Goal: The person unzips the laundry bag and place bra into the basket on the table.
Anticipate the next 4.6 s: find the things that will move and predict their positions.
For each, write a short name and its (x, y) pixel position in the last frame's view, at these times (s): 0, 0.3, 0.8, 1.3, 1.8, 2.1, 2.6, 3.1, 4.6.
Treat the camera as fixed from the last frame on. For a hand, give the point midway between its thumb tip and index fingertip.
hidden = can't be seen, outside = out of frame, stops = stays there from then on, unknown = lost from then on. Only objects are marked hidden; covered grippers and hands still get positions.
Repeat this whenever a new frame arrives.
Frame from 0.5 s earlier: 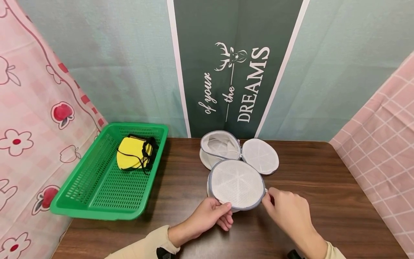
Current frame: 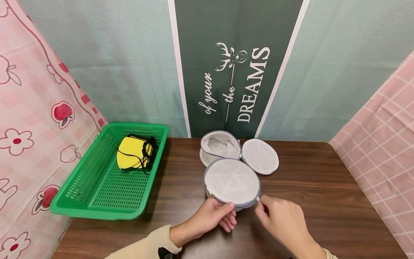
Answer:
right hand: (270, 213) (264, 217) (257, 225) (259, 223) (263, 219) (267, 217) (271, 213) (274, 205) (277, 188)

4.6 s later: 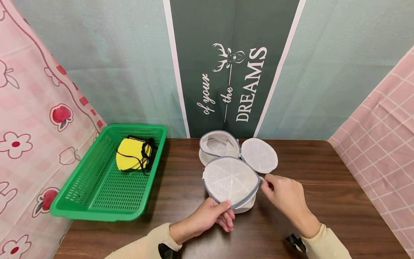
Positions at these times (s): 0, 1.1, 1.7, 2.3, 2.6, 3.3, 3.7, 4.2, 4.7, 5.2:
left hand: (238, 215) (230, 203) (236, 212) (234, 207) (239, 218) (240, 211) (238, 212) (237, 212) (236, 210) (245, 218)
right hand: (276, 188) (278, 203) (278, 205) (275, 212) (272, 213) (270, 216) (266, 218) (267, 217) (263, 220) (264, 219)

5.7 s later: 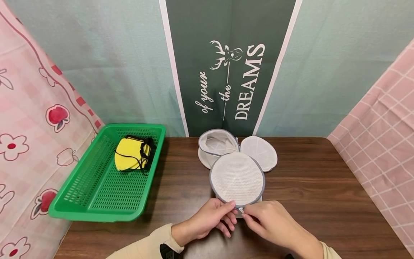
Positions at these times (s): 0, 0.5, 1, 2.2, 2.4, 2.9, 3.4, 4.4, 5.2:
right hand: (254, 222) (255, 221) (258, 219) (271, 210) (274, 208) (279, 200) (282, 190) (285, 194) (279, 207)

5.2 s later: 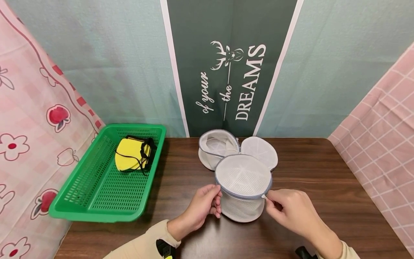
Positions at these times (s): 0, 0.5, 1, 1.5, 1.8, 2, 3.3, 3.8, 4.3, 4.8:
left hand: (226, 194) (236, 206) (240, 209) (240, 212) (240, 213) stops
right hand: (280, 208) (271, 213) (264, 217) (262, 218) (261, 217) (262, 218) (272, 213) (277, 209) (282, 205) (286, 200)

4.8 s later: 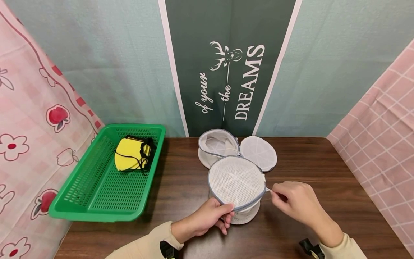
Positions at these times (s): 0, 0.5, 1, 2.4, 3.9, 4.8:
left hand: (238, 216) (239, 216) (239, 215) (216, 188) (222, 185) (225, 190)
right hand: (284, 199) (286, 198) (285, 198) (287, 196) (240, 199) (234, 196)

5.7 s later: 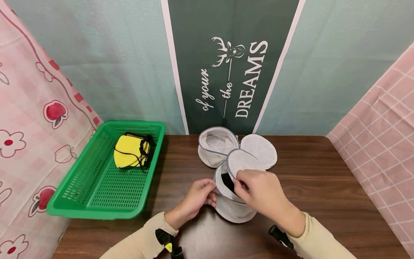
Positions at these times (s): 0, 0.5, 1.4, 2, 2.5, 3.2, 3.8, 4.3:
right hand: (246, 186) (270, 175) (315, 165) (330, 177) (331, 187) (316, 197) (312, 203) (308, 200)

